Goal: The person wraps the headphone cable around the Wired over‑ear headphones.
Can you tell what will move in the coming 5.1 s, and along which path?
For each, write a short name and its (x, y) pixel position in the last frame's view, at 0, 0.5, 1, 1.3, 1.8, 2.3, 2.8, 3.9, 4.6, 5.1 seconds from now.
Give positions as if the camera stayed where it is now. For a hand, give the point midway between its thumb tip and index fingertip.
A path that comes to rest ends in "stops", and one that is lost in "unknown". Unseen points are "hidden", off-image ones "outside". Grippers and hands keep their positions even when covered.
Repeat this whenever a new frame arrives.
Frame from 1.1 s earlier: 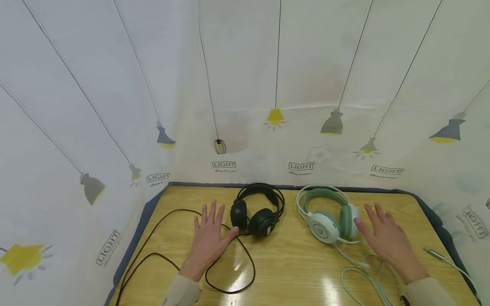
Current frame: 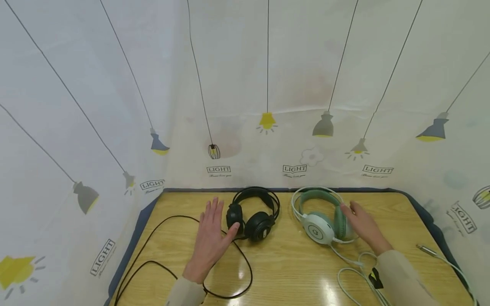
mint green wired over-ear headphones: (323, 217) (323, 217) (325, 216) (328, 214) (335, 210) (331, 216) (328, 217) (322, 216) (315, 212) (305, 203)
left hand: (232, 209) (245, 206) (261, 208) (275, 204) (289, 181) (302, 177) (305, 187) (292, 188) (280, 184) (268, 179)
right hand: (343, 200) (340, 205) (343, 207) (348, 206) (357, 205) (355, 209) (350, 209) (346, 208) (368, 210) (371, 228)

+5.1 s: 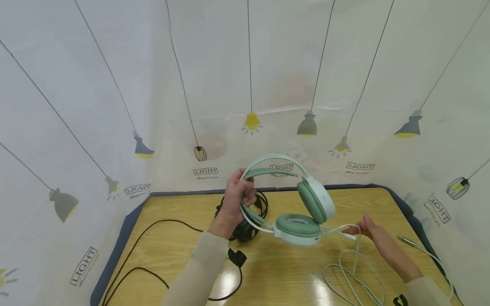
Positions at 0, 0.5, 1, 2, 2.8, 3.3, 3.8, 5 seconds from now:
mint green wired over-ear headphones: (289, 201) (281, 194) (272, 178) (268, 164) (285, 174) (292, 205) (293, 216) (305, 183)
left hand: (253, 179) (250, 176) (241, 170) (236, 166) (259, 173) (267, 185) (261, 187) (253, 172)
right hand: (355, 223) (373, 214) (338, 217) (310, 218) (296, 217) (332, 191) (327, 193) (313, 212)

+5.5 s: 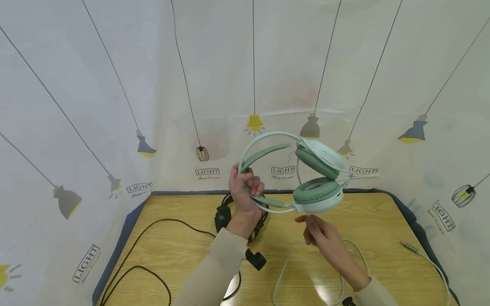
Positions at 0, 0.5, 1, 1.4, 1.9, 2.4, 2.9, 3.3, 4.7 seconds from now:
mint green wired over-ear headphones: (295, 173) (293, 172) (285, 174) (283, 185) (283, 196) (287, 215) (280, 224) (286, 224) (286, 185)
left hand: (249, 171) (249, 171) (253, 173) (263, 178) (268, 184) (270, 190) (263, 194) (261, 191) (236, 176)
right hand: (299, 217) (285, 227) (296, 232) (309, 219) (326, 207) (341, 184) (345, 203) (350, 183) (302, 217)

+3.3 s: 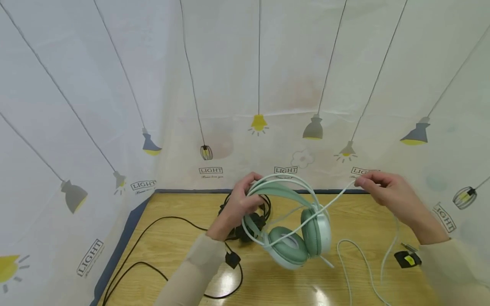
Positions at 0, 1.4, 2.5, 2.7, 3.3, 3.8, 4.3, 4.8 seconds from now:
mint green wired over-ear headphones: (289, 222) (290, 183) (283, 170) (281, 171) (277, 180) (276, 188) (281, 195) (283, 207)
left hand: (265, 190) (241, 174) (240, 173) (241, 172) (248, 176) (251, 181) (254, 183) (253, 191)
right hand: (353, 183) (305, 215) (274, 226) (276, 226) (290, 232) (307, 221) (309, 215) (312, 211)

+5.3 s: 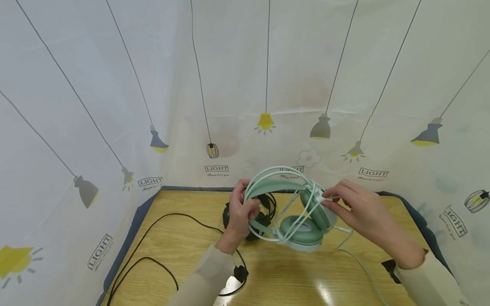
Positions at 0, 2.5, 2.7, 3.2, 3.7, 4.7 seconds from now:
mint green wired over-ear headphones: (292, 209) (308, 190) (301, 186) (288, 177) (284, 178) (288, 188)
left hand: (258, 192) (258, 188) (254, 187) (244, 182) (245, 183) (255, 188)
right hand: (321, 200) (304, 219) (300, 226) (292, 238) (285, 244) (324, 228)

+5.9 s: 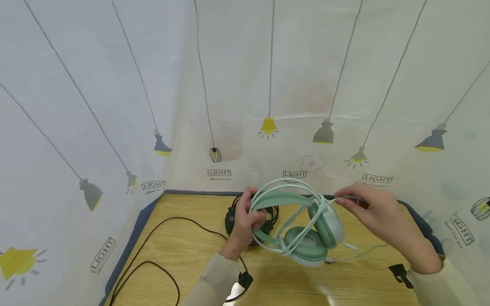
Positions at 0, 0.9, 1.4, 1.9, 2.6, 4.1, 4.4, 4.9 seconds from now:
mint green wired over-ear headphones: (299, 222) (305, 235) (308, 226) (303, 198) (287, 179) (284, 189) (287, 194) (292, 202)
left hand: (265, 202) (258, 202) (259, 201) (254, 192) (242, 186) (250, 188) (254, 191) (260, 194)
right hand: (333, 200) (325, 198) (318, 199) (298, 218) (293, 225) (296, 243) (307, 245) (319, 243)

